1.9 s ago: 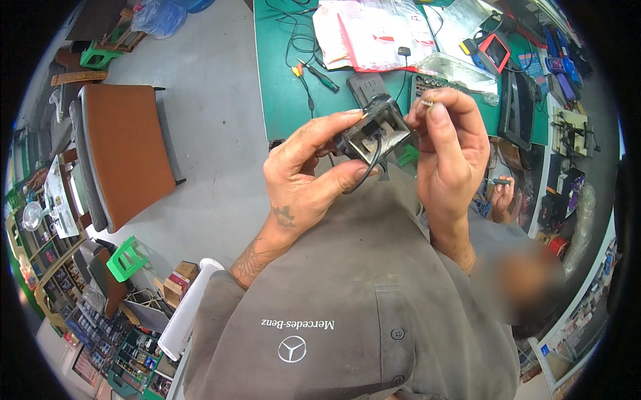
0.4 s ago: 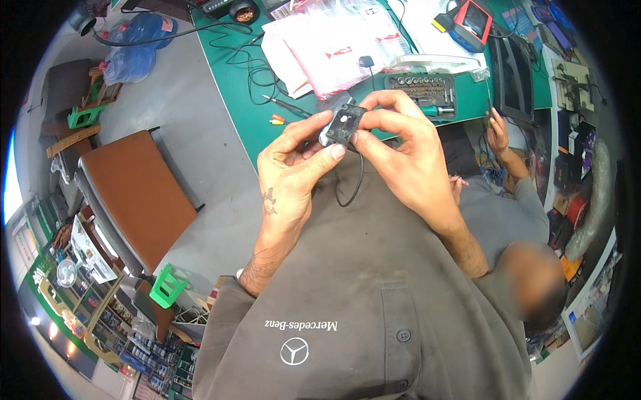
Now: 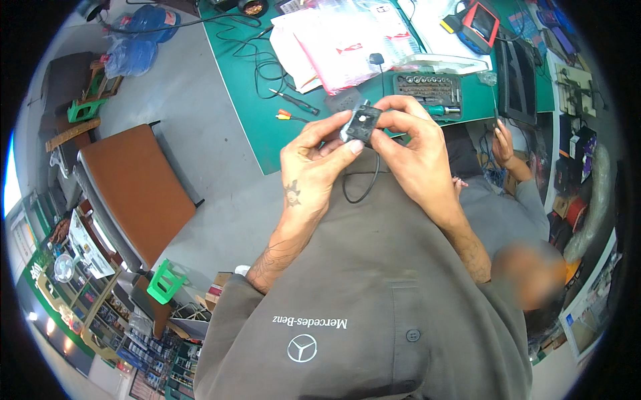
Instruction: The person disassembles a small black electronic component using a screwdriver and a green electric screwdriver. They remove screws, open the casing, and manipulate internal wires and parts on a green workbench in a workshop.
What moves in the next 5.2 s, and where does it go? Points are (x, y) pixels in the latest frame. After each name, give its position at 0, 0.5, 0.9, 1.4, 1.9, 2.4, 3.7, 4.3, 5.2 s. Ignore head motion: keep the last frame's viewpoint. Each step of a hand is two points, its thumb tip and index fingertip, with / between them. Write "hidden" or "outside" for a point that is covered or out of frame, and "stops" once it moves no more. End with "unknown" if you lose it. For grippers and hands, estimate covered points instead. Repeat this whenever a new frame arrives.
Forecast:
black camera housing with cable: (361, 124) (319, 110) (266, 117) (225, 134) (232, 123) (236, 122) (257, 119) (269, 117) (302, 120)
black and green screwdriver: (297, 103) (297, 103) (297, 99) (295, 96) (287, 122) (279, 132) (277, 122) (281, 110) (306, 123)
left hand: (359, 149)/(346, 115) (321, 136)/(305, 106) (257, 145)/(242, 115) (219, 160)/(205, 136) (229, 146)/(216, 121) (231, 144)/(217, 120) (252, 138)/(241, 115) (261, 136)/(255, 112) (286, 126)/(288, 109)
right hand: (375, 133)/(372, 125) (336, 121)/(329, 108) (316, 86)/(313, 78) (311, 106)/(312, 97) (314, 132)/(282, 107) (298, 148)/(274, 122) (304, 135)/(301, 122) (279, 123)/(269, 91) (316, 104)/(291, 82)

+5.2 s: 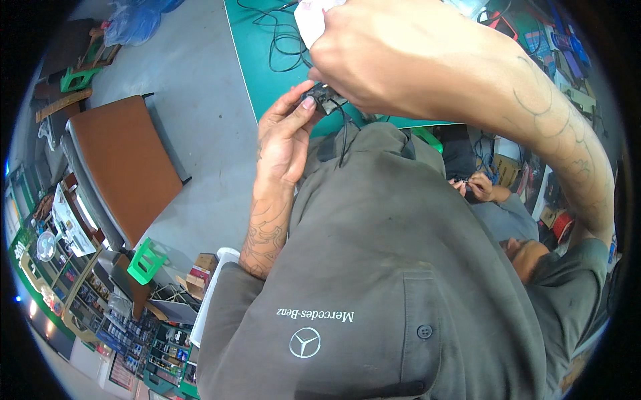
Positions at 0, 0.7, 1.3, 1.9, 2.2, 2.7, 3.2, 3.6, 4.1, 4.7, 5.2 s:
black camera housing with cable: (325, 98) (320, 94) (342, 105) (409, 143) (393, 148) (390, 150) (382, 163) (364, 165) (358, 162) stops
black and green screwdriver: (344, 97) (354, 109) (411, 114) (426, 144) (415, 149) (409, 153) (408, 157) (393, 161) (384, 148) stops
small metal screwdriver bit: hidden hidden hidden hidden hidden hidden (436, 139) (478, 117) (458, 92) hidden hidden
left hand: (308, 101)/(310, 84) (300, 86)/(308, 80) (325, 84)/(336, 79) (427, 132)/(426, 127) (410, 136)/(408, 136) (413, 138)/(409, 140) (411, 170)/(389, 163) (398, 172)/(379, 170) (392, 159)/(384, 159) (392, 158)/(386, 159) (389, 153)/(383, 155)
right hand: (367, 78)/(344, 51) (388, 128)/(397, 124) (418, 137)/(414, 116) (429, 147)/(428, 142) (417, 152)/(419, 158) (435, 130)/(433, 126) (442, 133)/(437, 132) (486, 119)/(481, 116) (463, 94)/(463, 88) (458, 94)/(460, 97) (462, 93)/(460, 92)

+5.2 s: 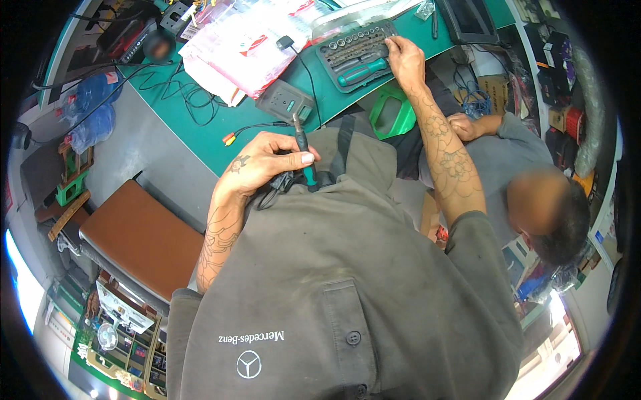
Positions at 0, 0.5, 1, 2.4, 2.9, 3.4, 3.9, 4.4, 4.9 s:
black camera housing with cable: (283, 181) (283, 182) (284, 182) (286, 176) (287, 175) (283, 173) stops
right hand: (389, 41)/(389, 40) (388, 44)/(387, 39) (388, 42)/(389, 40) (383, 45)/(383, 43) (387, 44)/(386, 43) (410, 54)/(408, 56) (409, 61)/(409, 53) (451, 52)/(455, 45) (433, 42)/(439, 36)

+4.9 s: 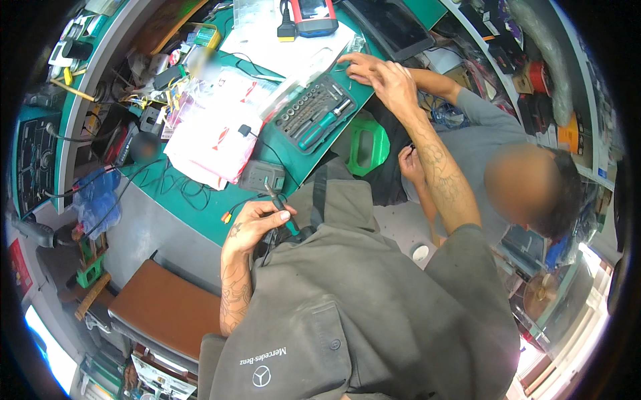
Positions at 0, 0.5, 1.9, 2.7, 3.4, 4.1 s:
black camera housing with cable: (270, 236) (263, 237) (282, 251) (243, 197) (241, 190) (242, 191)
black and green screwdriver: (283, 212) (272, 209) (298, 220) (288, 196) (261, 208) (259, 208)
small metal screwdriver bit: hidden hidden (286, 200) (243, 202) (232, 209) hidden
left hand: (290, 214)/(293, 212) (279, 213)/(283, 213) (303, 229)/(301, 229) (221, 185)/(236, 176) (217, 185)/(227, 173) (222, 184)/(227, 175)
right hand: (370, 77)/(373, 69) (348, 68)/(346, 66) (280, 194)/(283, 196) (323, 198)/(303, 183) (288, 215)/(269, 201) (281, 216)/(271, 202)

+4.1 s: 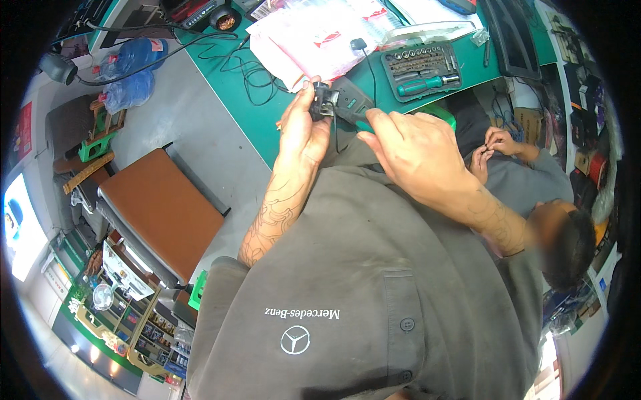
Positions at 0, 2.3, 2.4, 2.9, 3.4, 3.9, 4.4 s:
black camera housing with cable: (324, 101) (260, 104) (268, 109) (305, 139) (302, 111) (314, 104) (320, 101)
black and green screwdriver: (358, 122) (375, 157) (377, 166) (399, 186) (389, 164) (372, 137) (380, 129)
small metal screwdriver bit: hidden (301, 118) (309, 131) hidden hidden hidden hidden
left hand: (305, 84)/(314, 79) (239, 126)/(212, 62) (249, 140)/(206, 71) (301, 190)/(229, 81) (295, 135)/(254, 65) (303, 108)/(279, 68) (308, 103)/(291, 63)
right hand: (377, 142)/(376, 122) (378, 161)/(371, 153) (393, 187)/(391, 152) (402, 206)/(391, 205) (386, 175)/(386, 166) (392, 152)/(392, 141) (398, 151)/(402, 130)

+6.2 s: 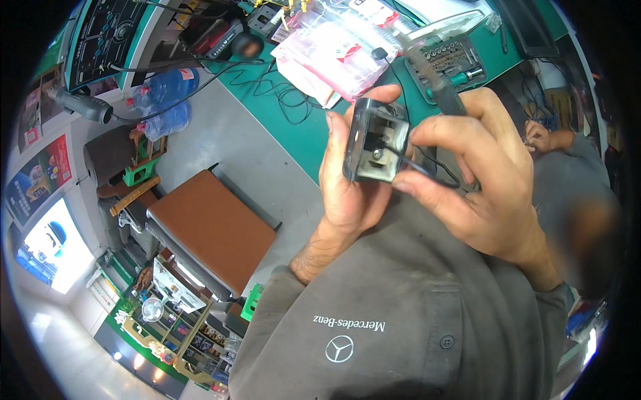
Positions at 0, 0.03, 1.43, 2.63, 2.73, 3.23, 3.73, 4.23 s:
black camera housing with cable: (377, 141) (375, 143) (381, 133) (375, 127) (378, 127) (371, 124) (383, 112) (363, 109)
black and green screwdriver: (449, 103) (452, 99) (448, 87) (400, 130) (407, 133) (412, 137) (407, 119) (421, 126)
small metal screwdriver bit: (397, 33) (406, 31) (410, 19) hidden hidden hidden hidden hidden
left hand: (315, 113)/(385, 87) (314, 113)/(385, 88) (311, 159)/(382, 83) (328, 105)/(388, 115) (340, 105)/(385, 121) (354, 106)/(369, 124) (370, 94)/(376, 114) (367, 97)/(360, 105)
right hand: (412, 173)/(423, 121) (409, 179)/(421, 117) (393, 174)/(418, 112) (444, 152)/(416, 128) (435, 158)/(416, 138) (424, 143)/(411, 127) (444, 137)/(422, 114) (413, 126)/(406, 124)

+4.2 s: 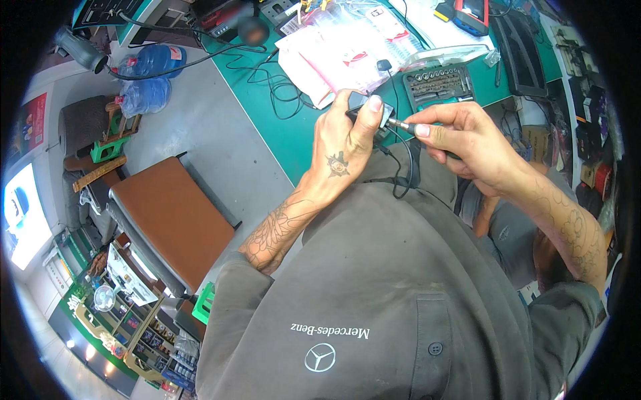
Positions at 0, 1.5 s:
black camera housing with cable: (371, 111) (367, 83)
black and green screwdriver: (426, 136) (429, 105)
left hand: (381, 100)/(365, 108) (353, 65)/(373, 78)
right hand: (421, 135)/(410, 133) (433, 97)/(416, 95)

